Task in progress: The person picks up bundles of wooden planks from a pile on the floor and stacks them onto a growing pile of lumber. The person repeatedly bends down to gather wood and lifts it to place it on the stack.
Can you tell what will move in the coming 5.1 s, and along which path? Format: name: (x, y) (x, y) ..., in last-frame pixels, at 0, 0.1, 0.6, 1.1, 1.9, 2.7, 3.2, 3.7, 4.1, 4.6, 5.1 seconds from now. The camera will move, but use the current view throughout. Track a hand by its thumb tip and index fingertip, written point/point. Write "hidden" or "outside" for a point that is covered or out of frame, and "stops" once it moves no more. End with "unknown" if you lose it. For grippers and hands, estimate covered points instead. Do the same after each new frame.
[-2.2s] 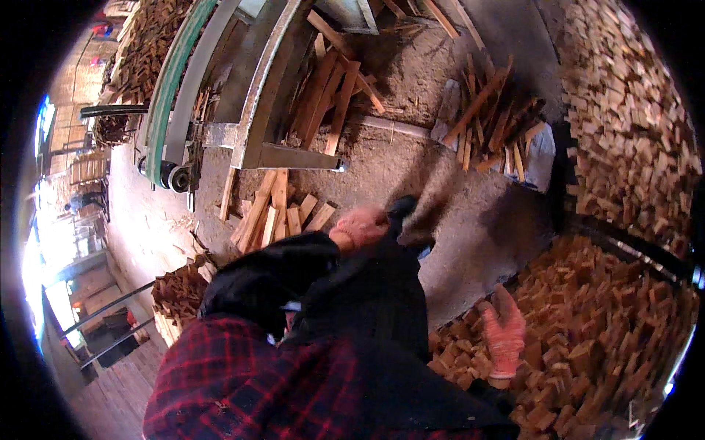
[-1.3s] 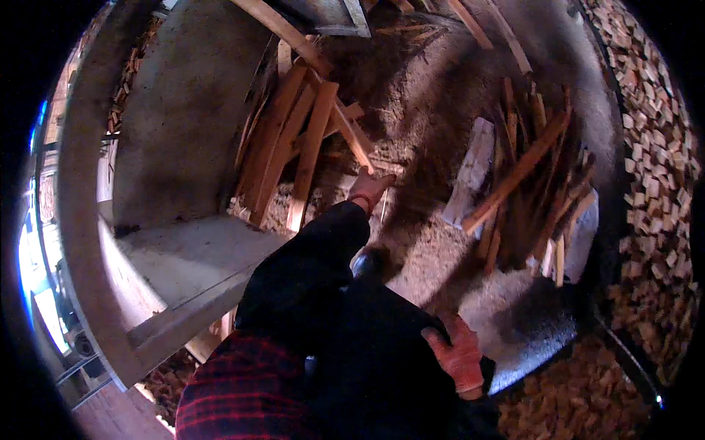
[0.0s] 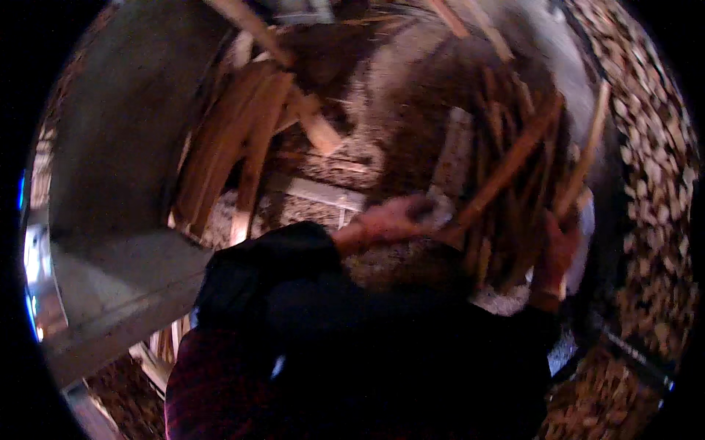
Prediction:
thin wooden strip: (584, 154) (578, 166) (569, 173) (563, 172) (563, 172) hidden hidden hidden hidden hidden hidden
wooden plank: (312, 119) (312, 119) (313, 113) (362, 138) (394, 160) hidden hidden hidden hidden hidden hidden
wooden plank: (259, 148) (259, 148) (259, 148) (259, 148) (317, 139) (423, 158) (423, 158) (423, 158) hidden hidden hidden
wooden plank: (220, 137) (220, 137) (220, 137) (220, 137) (220, 137) (220, 137) (235, 135) (373, 148) (392, 155) stops
wooden plank: (267, 130) (267, 130) (267, 130) (267, 130) (267, 130) (267, 130) (267, 130) (267, 130) (267, 130) (264, 131) (350, 153)
left hand: (429, 232)/(426, 200) (390, 165)/(366, 140) (338, 139)/(326, 129) (382, 211)/(376, 192) (327, 185)/(311, 175) (339, 177)/(321, 155) (245, 165)/(226, 142) (380, 161)/(361, 138) (367, 191)/(354, 149) (259, 150)/(247, 133) (364, 121)/(354, 95)
right hand: (541, 211)/(546, 198) (544, 220)/(556, 204) (543, 235)/(553, 221) (541, 226)/(550, 215) (541, 225)/(550, 215) (525, 224)/(534, 210) (528, 222)/(542, 213) (530, 216)/(542, 209) (528, 226)/(540, 216) (523, 207)/(536, 198) (512, 208)/(522, 195)

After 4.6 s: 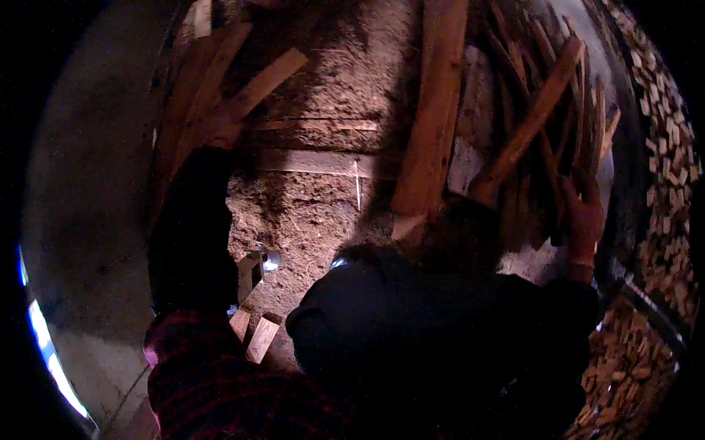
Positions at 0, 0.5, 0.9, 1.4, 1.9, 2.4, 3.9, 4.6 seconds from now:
wooden plank: (251, 96) (374, 117) (382, 110) (382, 110) (382, 110) (382, 110) (382, 110) hidden
wooden plank: hidden (186, 116) (186, 116) (217, 106) (307, 78) (392, 110) (392, 110) hidden
wooden plank: (224, 105) (224, 105) (224, 105) (224, 105) (224, 105) (230, 111) (311, 72) (346, 88)
left hand: (247, 119)/(229, 102) (385, 74)/(366, 42) (223, 126)/(196, 108) (238, 130)/(219, 122) (331, 113)/(305, 97) (265, 127)/(211, 118) (341, 136)/(295, 107) (236, 92)/(225, 86)
right hand: (566, 182)/(576, 171) (557, 183)/(564, 168) (567, 189)/(576, 179) (558, 188)/(567, 177) (557, 187)/(567, 172) (559, 191)/(568, 179) (560, 197)/(568, 184) (555, 198)/(564, 189)

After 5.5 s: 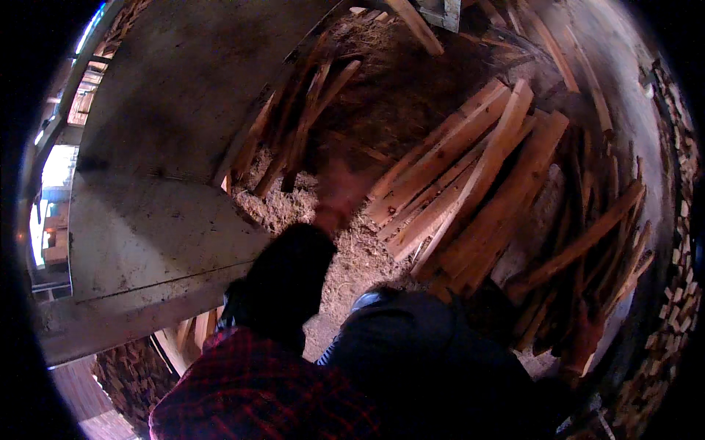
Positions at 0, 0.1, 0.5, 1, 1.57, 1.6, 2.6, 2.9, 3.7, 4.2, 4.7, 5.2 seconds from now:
thin wooden strip: (306, 121) (306, 121) (323, 119) (582, 184) (544, 241) (544, 237) hidden hidden hidden hidden hidden hidden
wooden plank: hidden hidden hidden hidden (298, 159) (298, 159) (444, 133) (462, 158) stops
thin dark wooden strip: hidden hidden (282, 94) (282, 94) (282, 94) (282, 94) hidden hidden (277, 99) (293, 96) (555, 214) hidden
left hand: (380, 175)/(354, 149) (343, 147)/(315, 130) (323, 163)/(322, 161) (482, 232)/(483, 214) (422, 170)/(403, 139) (413, 165)/(392, 134) (453, 158)/(438, 136) (403, 141)/(390, 129) (264, 145)/(254, 138) (289, 131)/(286, 128) (495, 269)/(503, 273) (417, 174)/(412, 163)
right hand: (585, 302)/(592, 295) (587, 303)/(592, 296) (576, 294)/(583, 286) (574, 285)/(583, 280) (536, 279)/(558, 260) (534, 279)/(553, 259) (508, 277)/(521, 261) (513, 275)/(526, 259) (505, 276)/(521, 262) (501, 274)/(514, 262) (530, 267)/(539, 244) (588, 292)/(592, 279)

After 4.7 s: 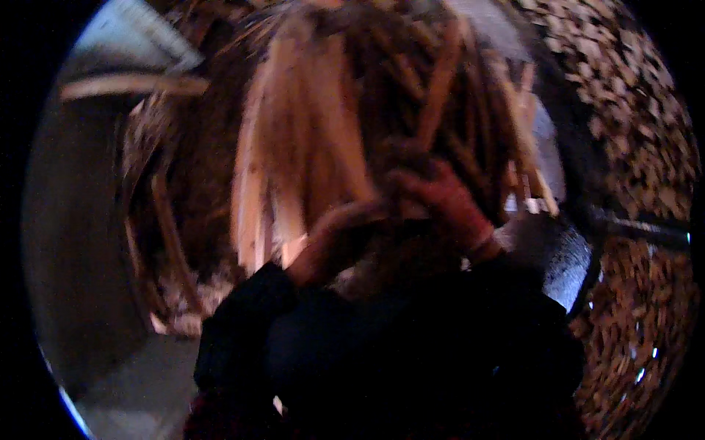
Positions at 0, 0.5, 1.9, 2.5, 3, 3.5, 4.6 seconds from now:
wooden plank: (172, 242) (172, 242) (257, 165) hidden hidden hidden hidden
thin dark wooden strip: (336, 132) hidden (389, 102) stops
bundle of wooden planks: hidden hidden (298, 157) (304, 166) (303, 167) (299, 169) (311, 193)
left hand: (365, 215)/(380, 209) (248, 196)/(242, 189) (261, 168)/(256, 170) (265, 176)/(275, 170) (262, 182)/(273, 171) (260, 183)/(269, 174) (282, 212)/(293, 199)
right hand: (391, 187)/(387, 158) (489, 150)/(485, 135) (318, 172)/(352, 150) (317, 161)/(347, 139) (329, 152)/(361, 152) (348, 149)/(344, 139) (376, 163)/(348, 171)

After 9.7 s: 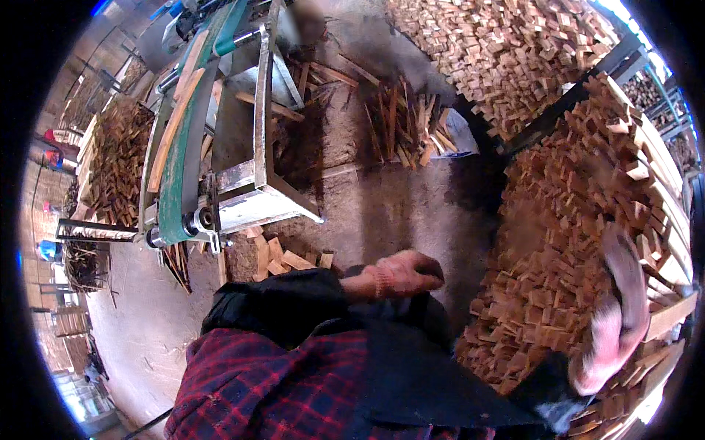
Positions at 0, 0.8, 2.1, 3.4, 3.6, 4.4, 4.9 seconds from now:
wooden plank: hidden hidden (315, 26) (314, 79) (313, 83) (345, 70) (353, 75)
wooden plank: (334, 74) (334, 74) (334, 74) (334, 74) (334, 74) (353, 66) (357, 64)
left hand: (437, 285)/(437, 281) (370, 161)/(371, 170) (355, 61)/(357, 63) (323, 94)/(314, 97) (318, 100)/(308, 98) (348, 74)/(341, 78) (331, 89)/(326, 90)
right hand: (606, 303)/(615, 240) (449, 94)/(443, 91) (429, 43)/(433, 47) (374, 90)/(382, 86) (379, 91)/(386, 91) (360, 81)/(365, 80) (354, 83)/(361, 79)

